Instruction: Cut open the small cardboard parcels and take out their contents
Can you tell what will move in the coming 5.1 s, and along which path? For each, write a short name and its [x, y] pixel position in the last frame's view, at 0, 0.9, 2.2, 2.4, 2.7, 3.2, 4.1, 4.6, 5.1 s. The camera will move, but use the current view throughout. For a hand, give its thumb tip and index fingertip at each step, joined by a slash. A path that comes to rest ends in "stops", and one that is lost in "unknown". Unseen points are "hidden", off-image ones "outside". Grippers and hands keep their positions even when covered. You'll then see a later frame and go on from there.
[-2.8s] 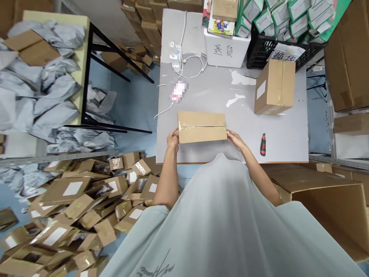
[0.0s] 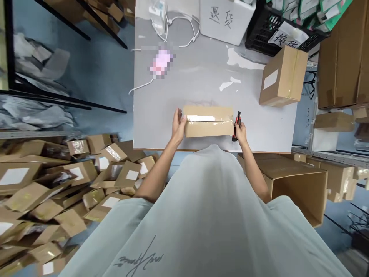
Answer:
long narrow cardboard parcel: [209, 122] [207, 129] [209, 129] [211, 129] [214, 130] [214, 130] [207, 129] [223, 125] [222, 124]
red and black utility knife: [236, 126] [211, 131] [239, 130] [240, 131] [246, 131] [246, 132] [237, 136] [249, 130] [215, 134]
left hand: [185, 115]/[179, 107] [195, 137]/[197, 122] [195, 135]/[195, 122] [198, 132]/[195, 122] [200, 123]/[193, 121] [198, 122]/[191, 122] [176, 118]/[175, 121] unknown
right hand: [236, 124]/[235, 125] [208, 132]/[213, 132] [234, 130]/[234, 130] [240, 131]/[238, 130] [245, 131]/[242, 133] [243, 133]/[242, 132] [235, 130]/[231, 135] [247, 128]/[244, 131] [214, 135]/[215, 130]

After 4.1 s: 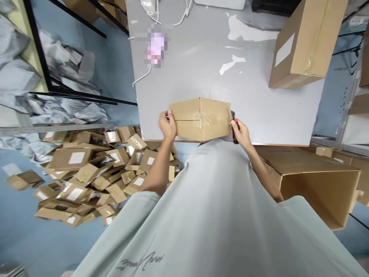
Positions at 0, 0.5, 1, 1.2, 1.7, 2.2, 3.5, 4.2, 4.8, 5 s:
long narrow cardboard parcel: [200, 119] [216, 115] [217, 115] [216, 114] [214, 116] [216, 116] [216, 117] [215, 113] stops
red and black utility knife: [234, 127] [245, 121] [207, 127] [201, 125] [200, 125] [199, 125] [203, 135] [245, 120] [241, 114] [242, 120]
right hand: [232, 120]/[229, 126] [240, 118]/[241, 122] [202, 128]/[206, 120] [196, 126]/[200, 118] [195, 126]/[200, 118] [195, 127]/[200, 120] [203, 141]/[206, 133] [245, 122]/[244, 114] [241, 118]/[240, 114] [244, 121]/[241, 122]

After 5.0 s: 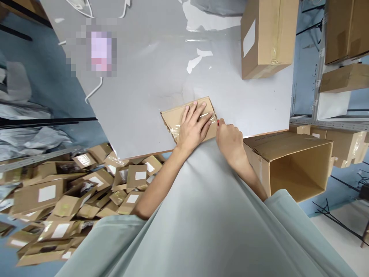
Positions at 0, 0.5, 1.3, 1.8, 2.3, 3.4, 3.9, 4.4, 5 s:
long narrow cardboard parcel: [189, 121] [184, 124] [176, 128] [170, 126] [175, 122] [173, 117] [178, 117] [189, 119] [187, 120]
red and black utility knife: [219, 123] [219, 121] [223, 119] [209, 129] [202, 114] [164, 123] [196, 123] [221, 124] [223, 124]
right hand: [221, 125]/[219, 124] [224, 128]/[219, 129] [217, 112]/[218, 118] [201, 122]/[212, 129] [192, 117]/[198, 117] [158, 126]/[168, 122] [184, 121]/[187, 123] [215, 123]/[213, 125] [223, 125]/[221, 125]

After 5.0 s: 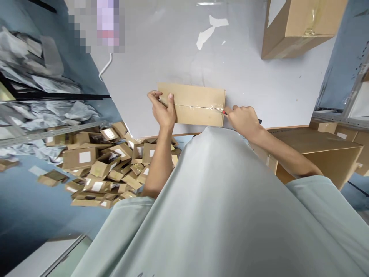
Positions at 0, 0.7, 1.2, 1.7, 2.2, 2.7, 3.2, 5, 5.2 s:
long narrow cardboard parcel: [193, 105] [186, 104] [189, 99] [186, 105] [174, 107] [174, 104] [175, 105] [182, 106] [180, 105]
red and black utility knife: [231, 114] [242, 112] [227, 112] [205, 106] [169, 124] [159, 123] [158, 129] [219, 111] [218, 108]
left hand: [172, 94]/[161, 93] [159, 91]/[150, 90] [155, 90]/[163, 95] [163, 102]/[165, 93] [151, 99]/[151, 89] [155, 98]/[154, 89] [153, 97]/[154, 86] [155, 103]/[163, 103] [157, 101]/[160, 99]
right hand: [230, 114]/[229, 114] [232, 102]/[236, 109] [213, 106]/[219, 109] [200, 110]/[205, 100] [164, 129]/[170, 116] [156, 130]/[165, 118] [160, 142]/[169, 136] [210, 111]/[213, 109] [215, 108]/[213, 107]

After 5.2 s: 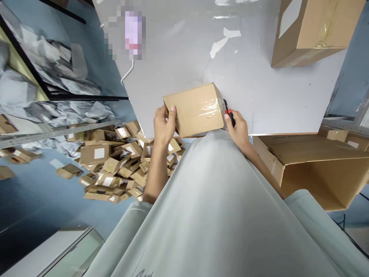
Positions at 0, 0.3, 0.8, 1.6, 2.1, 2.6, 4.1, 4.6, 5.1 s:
long narrow cardboard parcel: [194, 110] [193, 109] [190, 109] [189, 112] [191, 112] [196, 112] [209, 108] [208, 108] [206, 111]
red and black utility knife: [229, 114] [229, 113] [223, 115] [219, 115] [221, 122] [248, 120] [267, 111] stops
left hand: [174, 107]/[175, 104] [212, 110]/[207, 96] [221, 110]/[220, 99] [218, 113]/[222, 109] [218, 114]/[221, 107] [211, 115]/[210, 105] [223, 121]/[217, 108] [200, 128]/[199, 112] [196, 129]/[203, 131]
right hand: [226, 114]/[223, 112] [225, 116]/[222, 107] [222, 118]/[220, 107] [215, 115]/[224, 107] [220, 124]/[226, 117] [244, 122]/[244, 114] [235, 101]/[233, 101] [221, 109]/[218, 98] [213, 105]/[212, 102]

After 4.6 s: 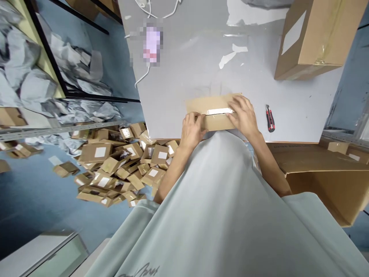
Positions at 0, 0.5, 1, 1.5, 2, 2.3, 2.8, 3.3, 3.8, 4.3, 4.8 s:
long narrow cardboard parcel: [214, 112] [212, 115] [213, 117] [215, 115] [211, 120] [216, 116] [215, 115] [218, 118] [213, 119] [206, 119] [203, 120]
translucent white plastic wrap: hidden [209, 118] [209, 118] [209, 118] [209, 118] [209, 118] [231, 115] [205, 113] [178, 115] [175, 116] [185, 113]
thin beige book with barcode: hidden hidden hidden hidden hidden hidden hidden [221, 113] [221, 113] [222, 111] [213, 117]
left hand: [205, 130]/[205, 116] [201, 131]/[208, 133] [214, 142]/[213, 136] [209, 130]/[218, 123] [192, 132]/[191, 120] [211, 127]/[216, 119] [226, 116]/[231, 112] [204, 114]/[212, 110] [189, 112]/[198, 107] [191, 114]/[199, 109] [193, 111]/[203, 102]
right hand: [226, 113]/[225, 103] [219, 109]/[218, 106] [224, 92]/[222, 82] [221, 108]/[218, 106] [229, 129]/[230, 104] [229, 126]/[230, 99] [232, 121]/[235, 101] [233, 120]/[236, 104] [233, 129]/[234, 124] [225, 120]/[231, 116] [213, 126]/[213, 126]

